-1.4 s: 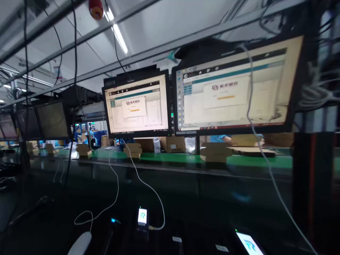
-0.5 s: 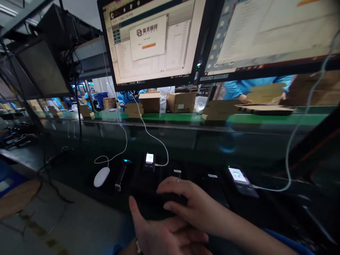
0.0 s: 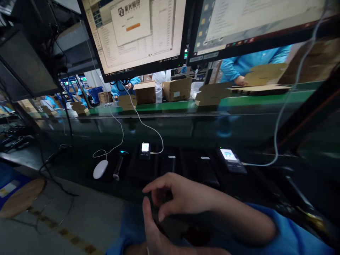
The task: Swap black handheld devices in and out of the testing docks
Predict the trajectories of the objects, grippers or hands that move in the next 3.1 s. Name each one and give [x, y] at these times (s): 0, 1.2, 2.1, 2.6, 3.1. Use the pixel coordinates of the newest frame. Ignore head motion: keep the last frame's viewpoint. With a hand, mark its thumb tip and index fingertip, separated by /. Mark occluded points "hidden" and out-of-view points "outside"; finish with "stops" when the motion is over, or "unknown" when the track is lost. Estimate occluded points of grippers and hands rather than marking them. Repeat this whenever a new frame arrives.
black barcode scanner with blue light: [120, 164] [120, 164] [120, 164] [120, 164] [120, 157]
left hand: [207, 242]/[171, 196] [157, 199]/[205, 211] [146, 191]/[166, 204] [125, 168]/[123, 162] [127, 153]/[124, 159]
right hand: [159, 222]/[141, 196] [182, 195]/[173, 201] [164, 164]/[159, 164] [155, 161]/[153, 160] [154, 161]/[155, 159]

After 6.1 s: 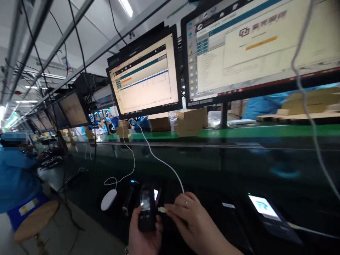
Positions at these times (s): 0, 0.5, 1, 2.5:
black handheld device with white label: [147, 208] [148, 210] [180, 191] [178, 187]
white USB cable: [159, 160] [159, 159] [168, 155] [167, 151]
left hand: [143, 204]/[153, 203] [143, 207]/[152, 209] [171, 182]/[181, 188] unknown
right hand: [170, 207]/[161, 207] [167, 215]/[162, 221] [201, 192]/[189, 184] outside

